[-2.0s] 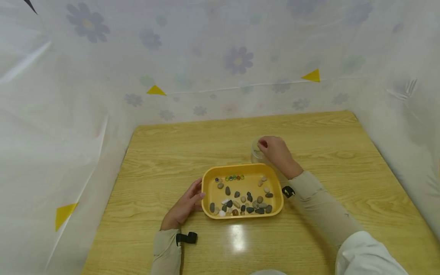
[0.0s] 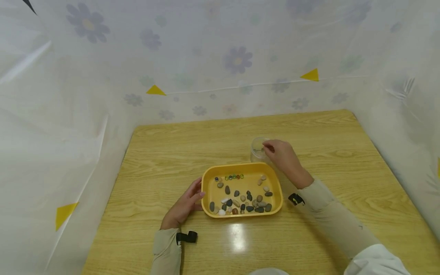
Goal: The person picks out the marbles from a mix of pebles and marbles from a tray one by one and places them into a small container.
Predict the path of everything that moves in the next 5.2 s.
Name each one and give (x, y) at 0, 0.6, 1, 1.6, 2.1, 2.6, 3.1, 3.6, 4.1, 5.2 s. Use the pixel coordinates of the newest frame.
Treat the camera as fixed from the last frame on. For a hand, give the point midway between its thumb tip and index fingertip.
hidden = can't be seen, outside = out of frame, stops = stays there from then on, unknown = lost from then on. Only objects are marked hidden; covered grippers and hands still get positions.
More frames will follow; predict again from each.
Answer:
yellow glass marble: (242, 176) (242, 176) (242, 176) (242, 176) (243, 176) (243, 176) (242, 176) (243, 177) hidden (267, 148)
right hand: (265, 147) (263, 157) (253, 170) (246, 178) (243, 177) (244, 179) (243, 180) (244, 178) (251, 172) (268, 150)

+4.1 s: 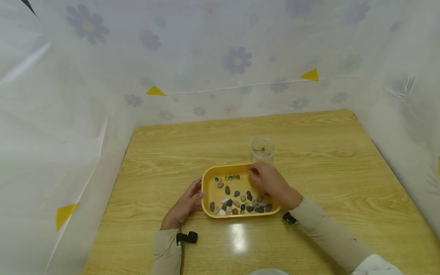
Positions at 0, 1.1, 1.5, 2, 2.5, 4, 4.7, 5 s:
right hand: (251, 172) (268, 150) (269, 150) (268, 151) (265, 155) (240, 180) stops

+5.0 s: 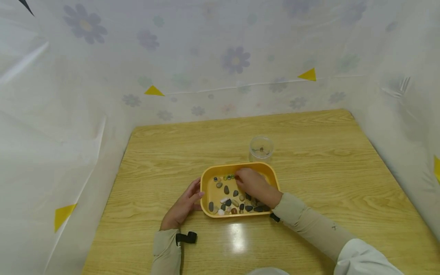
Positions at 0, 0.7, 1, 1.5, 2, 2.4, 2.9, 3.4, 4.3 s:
red glass marble: (236, 176) (237, 178) (237, 178) (241, 174) (254, 161) (265, 151) (266, 151) (258, 149) (258, 149)
right hand: (238, 180) (238, 183) (239, 182) (242, 176) (255, 165) (266, 153) stops

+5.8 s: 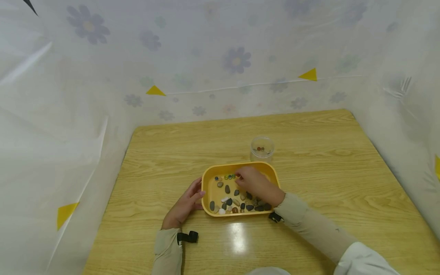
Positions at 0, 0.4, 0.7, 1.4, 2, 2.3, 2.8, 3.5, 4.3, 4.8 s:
green glass marble: (234, 176) (234, 176) (233, 177) (233, 177) (235, 177) (239, 176) (254, 164) (275, 147) (272, 147) (270, 148)
right hand: (238, 182) (233, 180) (233, 179) (235, 180) (237, 181) (241, 180) (257, 166) (275, 148) (273, 148) (271, 150)

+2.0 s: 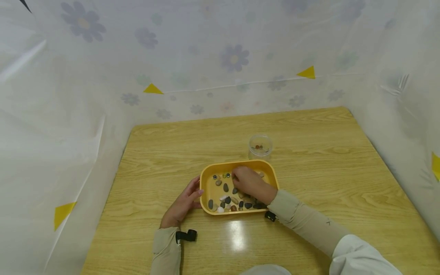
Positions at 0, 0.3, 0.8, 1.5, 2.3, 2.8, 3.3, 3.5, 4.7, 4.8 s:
green glass marble: (234, 176) (238, 174) (252, 162) (273, 145) (270, 145) (268, 147) hidden hidden hidden hidden
right hand: (235, 179) (240, 178) (256, 164) (273, 147) (271, 146) (269, 148) (266, 152) (265, 154) (243, 173) (242, 173)

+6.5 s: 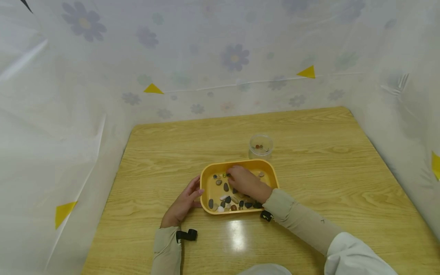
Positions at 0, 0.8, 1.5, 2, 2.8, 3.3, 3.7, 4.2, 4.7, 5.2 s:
dark blue-green glass marble: (228, 174) (228, 176) (229, 176) (232, 175) hidden hidden (269, 149) (267, 148) (267, 147) (261, 149)
right hand: (229, 176) (229, 180) (230, 180) (233, 180) (254, 172) (268, 160) (270, 152) stops

